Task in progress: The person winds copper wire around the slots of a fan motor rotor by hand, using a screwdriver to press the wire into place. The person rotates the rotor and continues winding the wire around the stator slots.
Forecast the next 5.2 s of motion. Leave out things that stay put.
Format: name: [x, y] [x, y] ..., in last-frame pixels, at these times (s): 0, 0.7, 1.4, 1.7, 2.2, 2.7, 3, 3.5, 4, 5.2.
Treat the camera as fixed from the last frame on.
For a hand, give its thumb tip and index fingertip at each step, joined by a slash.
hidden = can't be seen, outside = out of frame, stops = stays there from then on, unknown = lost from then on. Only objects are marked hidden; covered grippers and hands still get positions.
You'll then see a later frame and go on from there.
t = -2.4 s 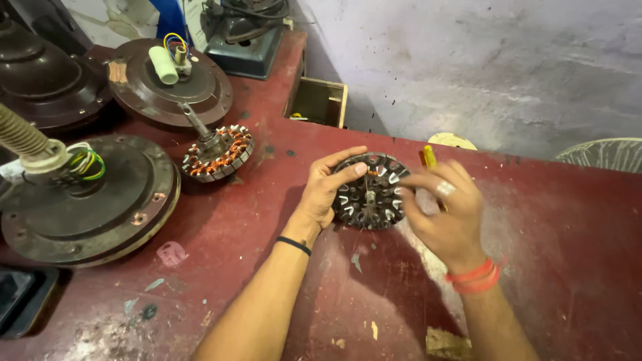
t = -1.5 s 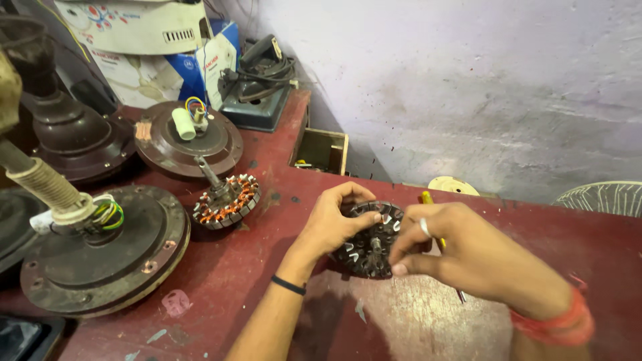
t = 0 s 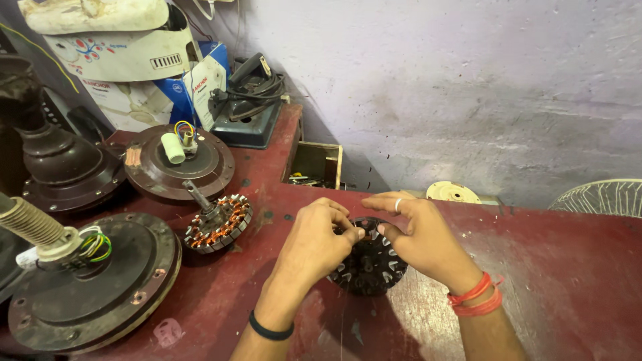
thin copper wire strand: [353, 241] [361, 237] [365, 237] [364, 238] [360, 243] [350, 258] [354, 255] [354, 245] stops
left hand: [362, 233]/[349, 231] [356, 230]/[346, 233] [359, 231]/[349, 239] [357, 231]/[348, 239] [353, 256]/[347, 260] [331, 280]/[326, 273] [341, 297]/[338, 299] [364, 317]/[356, 316] [384, 341]/[365, 331] [351, 305]/[348, 309]
right hand: [384, 230]/[364, 204] [371, 242]/[359, 204] [375, 251]/[367, 215] [364, 242]/[359, 214] [368, 248]/[359, 228] [368, 247]/[362, 217] [367, 245]/[363, 216] [369, 245]/[364, 216] [371, 244]/[365, 215] [374, 240]/[373, 209]

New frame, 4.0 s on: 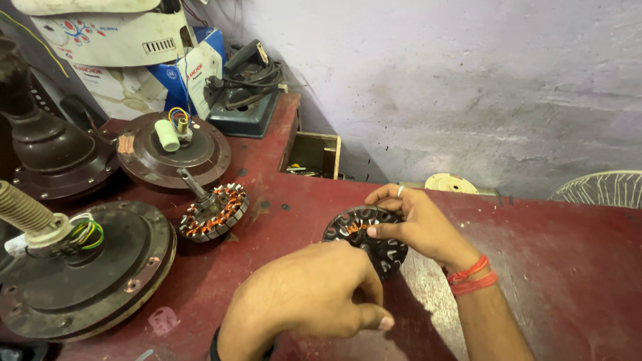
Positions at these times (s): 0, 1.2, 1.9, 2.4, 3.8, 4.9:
thin copper wire strand: [357, 233] [358, 236] [357, 217] [364, 212] [360, 207] [364, 210]
left hand: [385, 329]/[365, 319] [350, 295]/[347, 298] [351, 202]/[345, 205] [357, 208]/[342, 209] [351, 210]/[346, 243] [363, 229]/[347, 238]
right hand: [370, 233]/[365, 204] [374, 229]/[373, 198] [373, 229]/[369, 223] [373, 227]/[364, 205] [377, 203]/[366, 205] [382, 195]/[372, 198]

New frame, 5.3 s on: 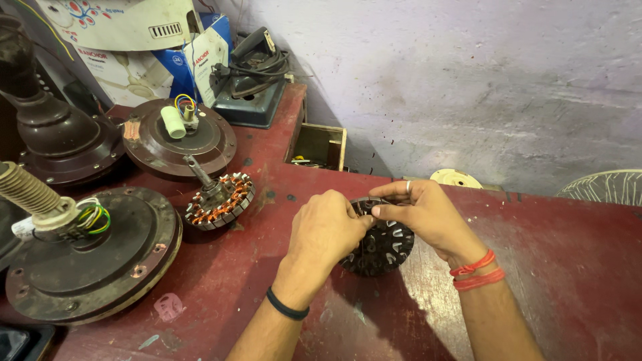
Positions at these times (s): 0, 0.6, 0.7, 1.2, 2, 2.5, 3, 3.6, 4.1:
thin copper wire strand: [370, 214] [367, 217] [368, 219] [365, 230] [368, 224] [368, 226] [363, 229] [366, 209] [359, 239]
left hand: [374, 219]/[349, 229] [369, 218]/[353, 232] [372, 227]/[357, 240] [371, 258]/[349, 270] [376, 283]/[355, 293] [351, 279]/[354, 288] [359, 304]/[369, 304] [357, 198]/[362, 209] [363, 195]/[350, 191]
right hand: [377, 213]/[372, 197] [379, 213]/[369, 206] [379, 213]/[370, 207] [381, 222]/[374, 212] [384, 225]/[374, 207] [382, 218]/[375, 208] [381, 230]/[369, 211] [380, 228]/[379, 226] [381, 223]/[367, 201]

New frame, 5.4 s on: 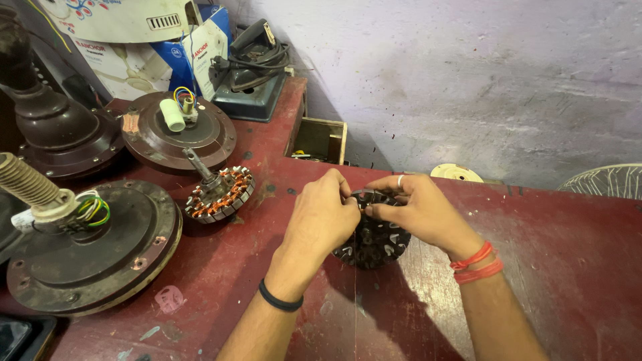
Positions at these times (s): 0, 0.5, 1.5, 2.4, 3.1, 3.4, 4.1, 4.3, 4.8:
thin copper wire strand: [357, 233] [359, 235] [363, 213] [363, 216] [366, 202] [366, 195] [364, 197] [364, 198] [360, 231]
left hand: [348, 199]/[343, 197] [352, 205]/[344, 201] [353, 246]/[359, 251] [366, 279]/[369, 288] [359, 191]/[365, 205] [359, 188]/[357, 210] [359, 192]/[353, 215] [357, 190]/[352, 217] [364, 204]/[352, 227]
right hand: [369, 211]/[365, 194] [368, 211]/[360, 202] [380, 208]/[371, 197] [380, 213]/[373, 191] [382, 217]/[366, 200] [391, 200]/[381, 184] [381, 199]/[379, 184] [379, 200]/[377, 188] [375, 208]/[368, 188]

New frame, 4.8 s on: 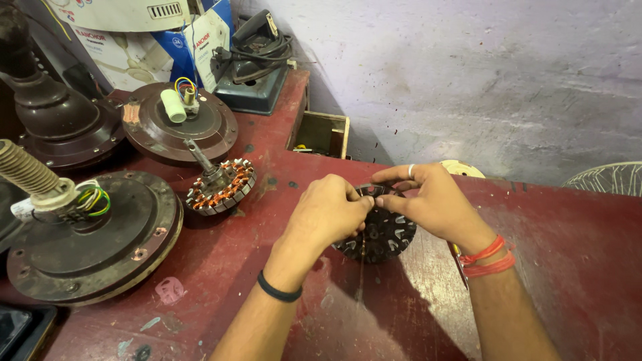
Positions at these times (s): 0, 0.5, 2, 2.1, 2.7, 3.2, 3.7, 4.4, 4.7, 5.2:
black slotted fan motor stator: [375, 224] [374, 223] [377, 220] [377, 220] [375, 221] [376, 221] [389, 219] [405, 231] [399, 217] [385, 215]
thin copper wire strand: [365, 225] [359, 229] [365, 206] [364, 206] [371, 216] [376, 221] [384, 211] [408, 225] [408, 225] [387, 215]
left hand: [369, 198]/[357, 221] [356, 202]/[353, 222] [370, 258]/[367, 268] [365, 259]/[368, 269] [368, 207]/[356, 194] [377, 206]/[379, 182] [371, 188]/[385, 187] [362, 172]/[379, 189] [360, 165]/[373, 178] [370, 187]/[363, 179]
right hand: [380, 202]/[374, 182] [375, 207]/[370, 188] [376, 204]/[369, 186] [375, 204]/[369, 187] [390, 200]/[382, 180] [391, 198]/[389, 181] [402, 197]/[398, 182] [412, 211]/[414, 198] [410, 198]/[411, 182] [403, 233]/[387, 215]

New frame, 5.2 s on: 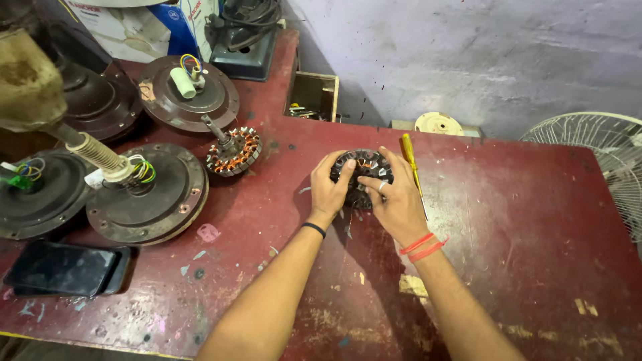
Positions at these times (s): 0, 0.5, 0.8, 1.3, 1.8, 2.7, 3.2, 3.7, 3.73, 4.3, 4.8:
thin copper wire strand: [358, 178] [358, 200] [365, 195] [375, 188] [364, 182] [357, 178] [355, 173] [355, 174] [354, 172] [362, 165] [362, 167]
left hand: [351, 161]/[347, 155] [362, 162]/[346, 168] [360, 165]/[346, 170] [354, 169]/[344, 176] [363, 169]/[347, 172] [342, 172]/[343, 158] [335, 186]/[337, 179] [340, 173]/[350, 184] [341, 168]/[350, 181] [352, 158]/[362, 173] [353, 150]/[359, 166]
right hand: [371, 190]/[361, 179] [349, 249]/[343, 247] outside [384, 204]/[381, 184] [364, 192]/[364, 193] [377, 191]/[359, 180] [363, 185]/[358, 179] [370, 174]/[371, 168] [371, 174]/[372, 167] [375, 170]/[377, 163] [376, 172]/[381, 158]

